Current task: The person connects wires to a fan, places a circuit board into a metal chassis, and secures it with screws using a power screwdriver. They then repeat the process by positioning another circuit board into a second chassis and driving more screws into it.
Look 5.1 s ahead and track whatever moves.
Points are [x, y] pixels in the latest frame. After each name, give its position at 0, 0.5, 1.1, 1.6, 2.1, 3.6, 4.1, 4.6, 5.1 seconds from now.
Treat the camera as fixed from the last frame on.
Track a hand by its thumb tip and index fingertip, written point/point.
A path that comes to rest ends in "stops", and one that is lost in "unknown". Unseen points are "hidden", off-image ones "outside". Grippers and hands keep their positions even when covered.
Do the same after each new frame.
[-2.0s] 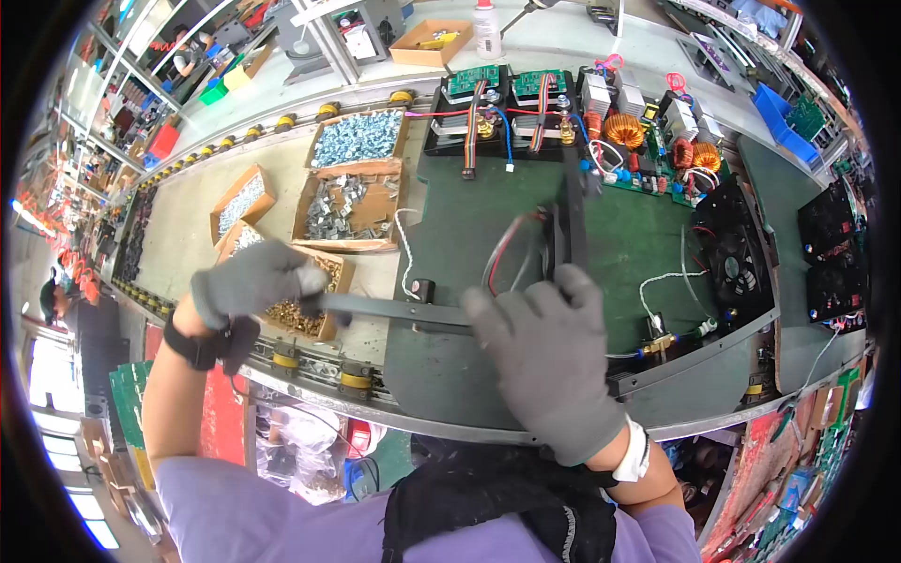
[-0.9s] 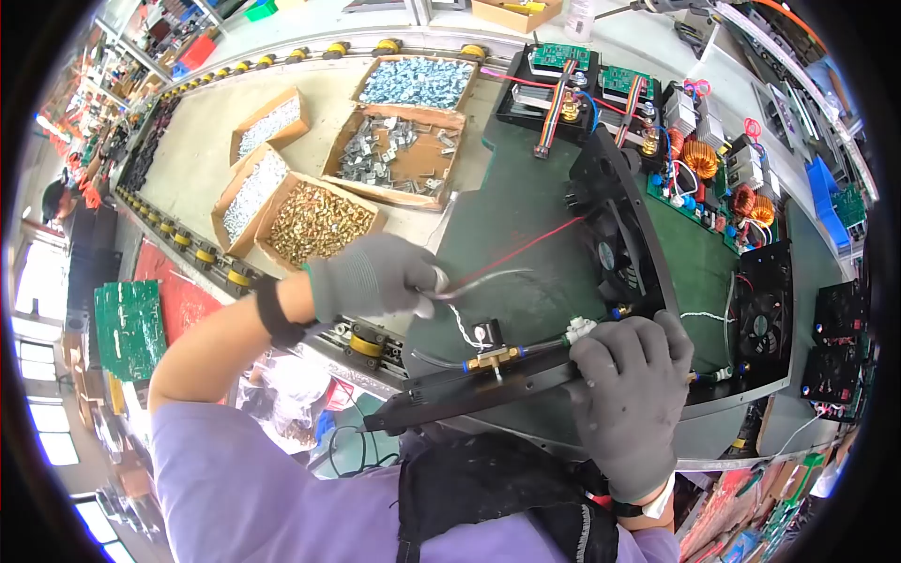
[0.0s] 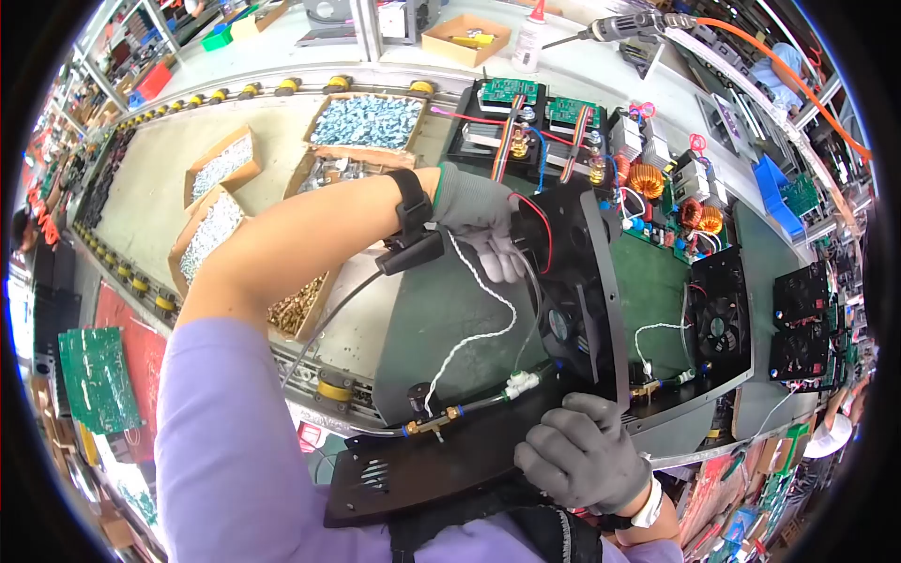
black L-shaped metal chassis with fan: [570, 380] [564, 357] [558, 360] [557, 367] [556, 365] [527, 341] [549, 291] [515, 323] [544, 307]
black L-shaped metal chassis with fan: [711, 359] [711, 359] [711, 359] [711, 359] [711, 359] [711, 359] [711, 359] [722, 384] [714, 386]
left hand: [503, 250]/[529, 256] [536, 243]/[567, 250] [530, 251]/[501, 263] [442, 321]/[439, 294] [448, 281]/[432, 279] [494, 237]/[501, 240] [645, 199]/[657, 173] [477, 359]/[491, 315] [500, 328]/[531, 285]
right hand: [532, 459]/[524, 450] [512, 439]/[502, 420] [513, 433]/[502, 410] [512, 437]/[507, 420] [511, 431]/[506, 415] [491, 438]/[469, 417] [496, 360]/[491, 316] [595, 447]/[632, 406] [585, 430]/[623, 412]

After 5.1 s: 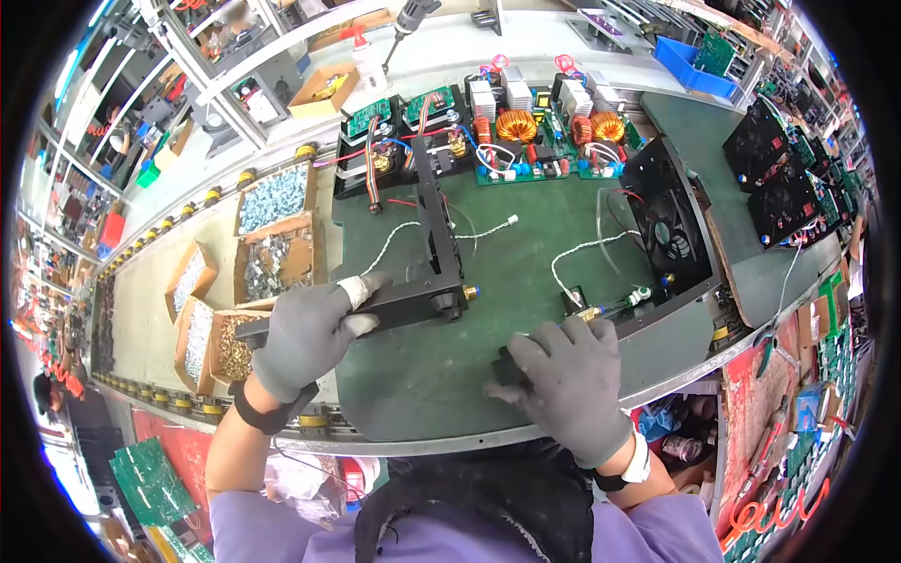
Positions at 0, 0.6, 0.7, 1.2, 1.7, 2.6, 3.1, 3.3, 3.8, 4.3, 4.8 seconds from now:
black L-shaped metal chassis with fan: [429, 289] [429, 287] [387, 302] stops
black L-shaped metal chassis with fan: [669, 289] [641, 256] stops
green circuit board with coil and heatsinks: [594, 124] [594, 124] [594, 124] [599, 128] outside [518, 388] [513, 386] [518, 384] [506, 390] [525, 390] [526, 388]
left hand: [369, 322]/[378, 277] [363, 325]/[336, 271] [343, 326]/[315, 282] [291, 313]/[281, 295] [372, 333]/[355, 285] [443, 448]/[427, 426] [439, 408]/[431, 393] [433, 413]/[427, 401] [413, 414]/[407, 399] [440, 391]/[433, 378] [434, 395]/[415, 393]
right hand: [499, 388]/[526, 358] [642, 177]/[643, 122] [655, 75]/[652, 59] [605, 114]/[612, 104] [633, 26]/outside [531, 386]/[507, 353] [462, 405]/[429, 378] [465, 392]/[436, 382] [455, 383]/[449, 377] [462, 374]/[456, 364] [466, 380]/[467, 371]

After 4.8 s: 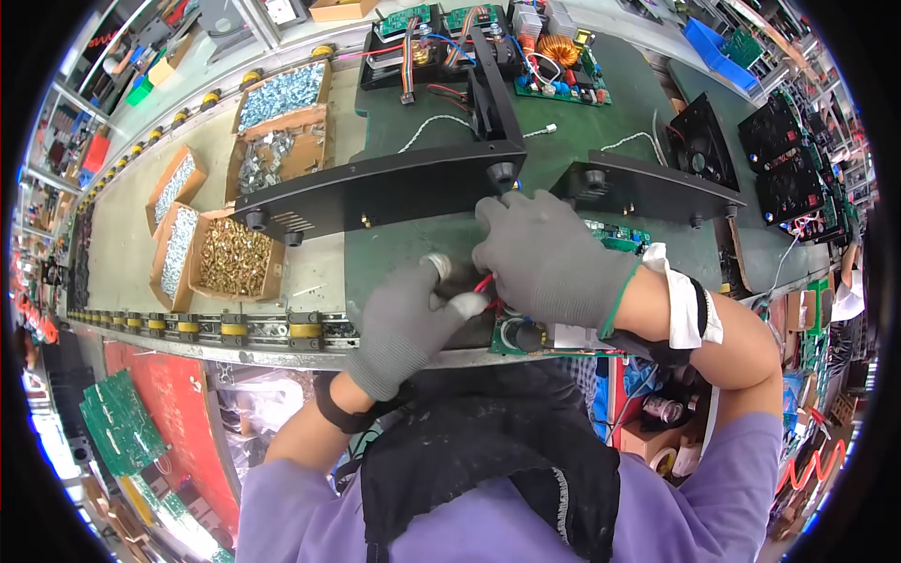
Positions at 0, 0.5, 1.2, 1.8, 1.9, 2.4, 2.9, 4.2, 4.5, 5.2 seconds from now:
green circuit board with coil and heatsinks: [570, 296] [570, 293] [577, 281] [587, 290] [584, 291] [632, 297] [722, 342] [687, 264] [680, 247] [680, 247]
left hand: [473, 293]/[449, 291] [502, 323]/[484, 308] [515, 338]/[523, 309] [449, 205]/[443, 151] [424, 241]/[424, 197] [504, 301]/[504, 265] [567, 315]/[610, 308] [657, 291]/[635, 285] [567, 330]/[572, 284] [531, 335]/[553, 303]
right hand: [509, 278]/[509, 269] [530, 223]/[524, 210] [550, 177]/[545, 166] [537, 316]/[500, 242] [523, 333]/[492, 245] [705, 273]/[665, 255] unknown

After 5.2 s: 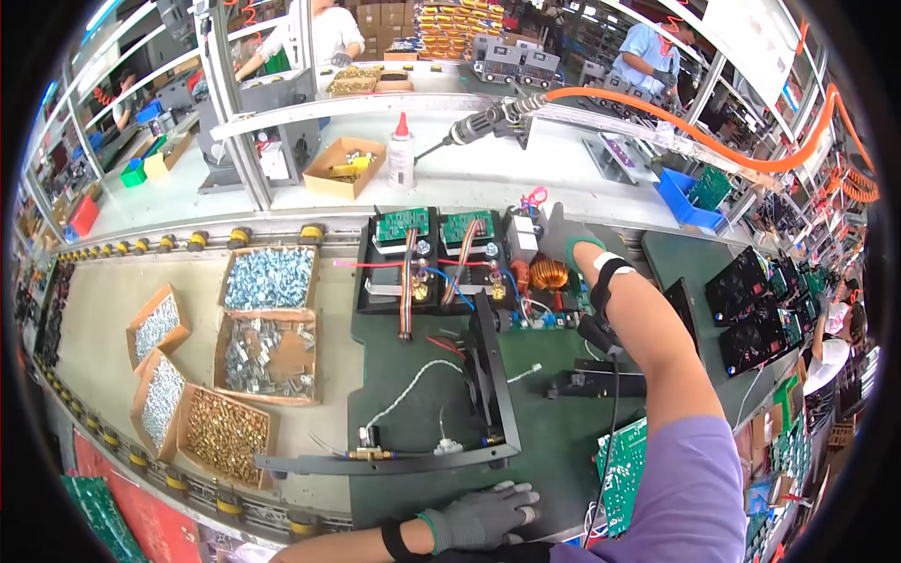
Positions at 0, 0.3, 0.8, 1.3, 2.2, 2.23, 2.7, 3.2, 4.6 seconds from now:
green circuit board with coil and heatsinks: [546, 272] [562, 250] [619, 456] [475, 547] [458, 559] [458, 557] [460, 553] [456, 551] [443, 556]
left hand: [515, 540]/[533, 512] [516, 541]/[534, 514] outside/[440, 551] [372, 546]/[366, 539] [383, 557]/[384, 535] [389, 557]/[385, 534] [388, 549]/[381, 532] [384, 548]/[381, 529] outside
right hand: [548, 243]/[556, 212] [565, 218]/[579, 162] [644, 460]/[601, 456] [480, 557]/[414, 541] [387, 552]/[390, 536] [385, 549]/[390, 534] [429, 562]/[421, 559] outside/[453, 556] outside/[415, 560]

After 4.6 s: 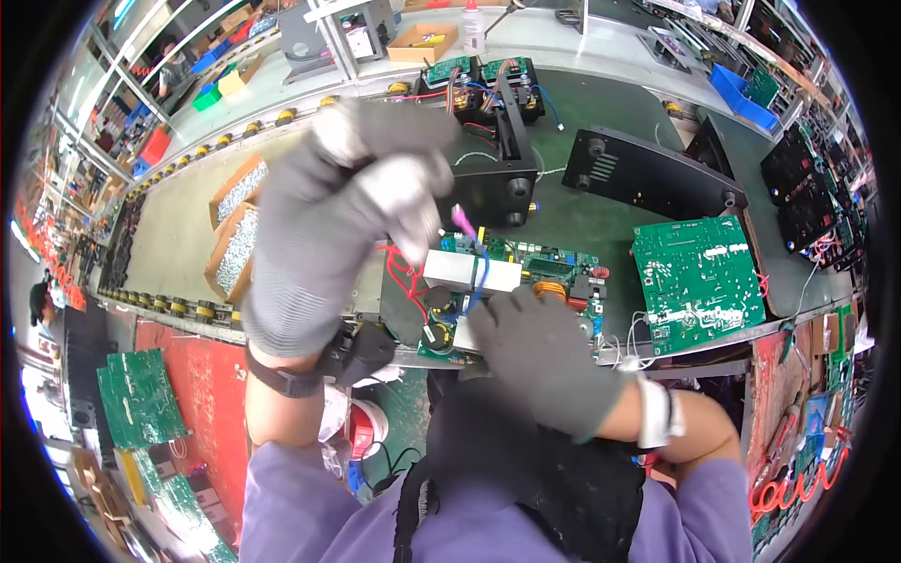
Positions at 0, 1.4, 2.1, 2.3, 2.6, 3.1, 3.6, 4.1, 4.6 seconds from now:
green circuit board with coil and heatsinks: [514, 293] [529, 296] [569, 261] [547, 270] [501, 311] [532, 292] [573, 294] stops
left hand: [413, 165]/[424, 131] [397, 268]/[405, 250] [388, 326]/[414, 291] [423, 333]/[482, 289] [431, 327]/[448, 294] [476, 283]/[490, 280] [445, 223]/[437, 187] [500, 183]/[499, 141] [336, 203]/[325, 189]
right hand: [477, 370]/[483, 311] [471, 354]/[472, 315] [614, 344]/[608, 262] [562, 364]/[588, 303] [580, 372]/[581, 343] [596, 354]/[596, 331] [619, 371]/[631, 356] [582, 359]/[577, 353] [582, 378]/[574, 380]

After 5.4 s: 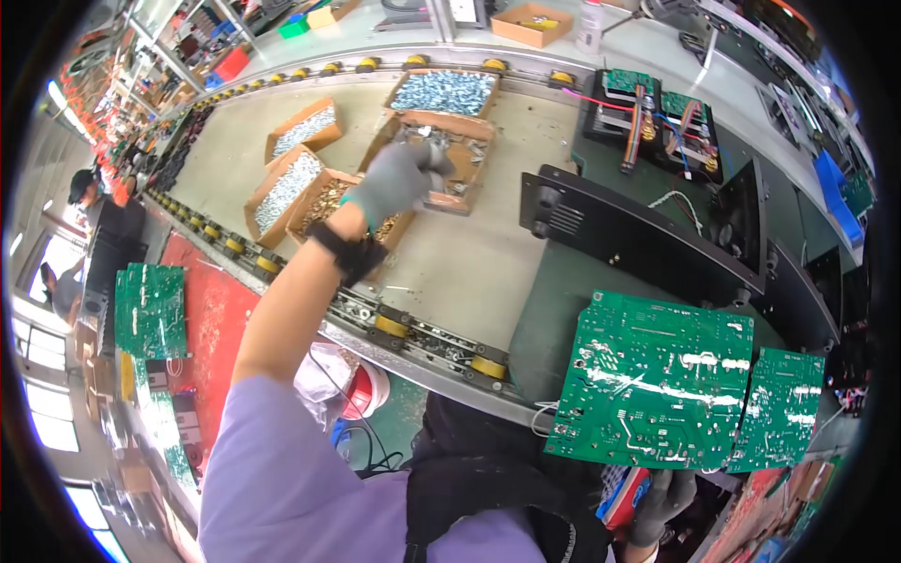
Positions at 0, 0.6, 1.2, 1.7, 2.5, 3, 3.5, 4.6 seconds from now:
bunch of small metal brackets: [436, 162] [559, 302] stops
small metal bracket: hidden hidden hidden [461, 189] [518, 257] [557, 309] stops
left hand: [438, 182]/[446, 173] [520, 273]/[529, 255] [447, 176]/[450, 175] [459, 203]/[463, 198] [507, 344]/[505, 337] [523, 346]/[519, 336] [634, 447]/[648, 404] [525, 324]/[566, 299]
right hand: [666, 463]/[667, 446] [682, 464]/[684, 448] [686, 460]/[689, 444] [691, 474]/[690, 462] [761, 507]/[763, 506] [738, 545]/[746, 547] [752, 527]/[776, 519] [752, 519]/[800, 450]

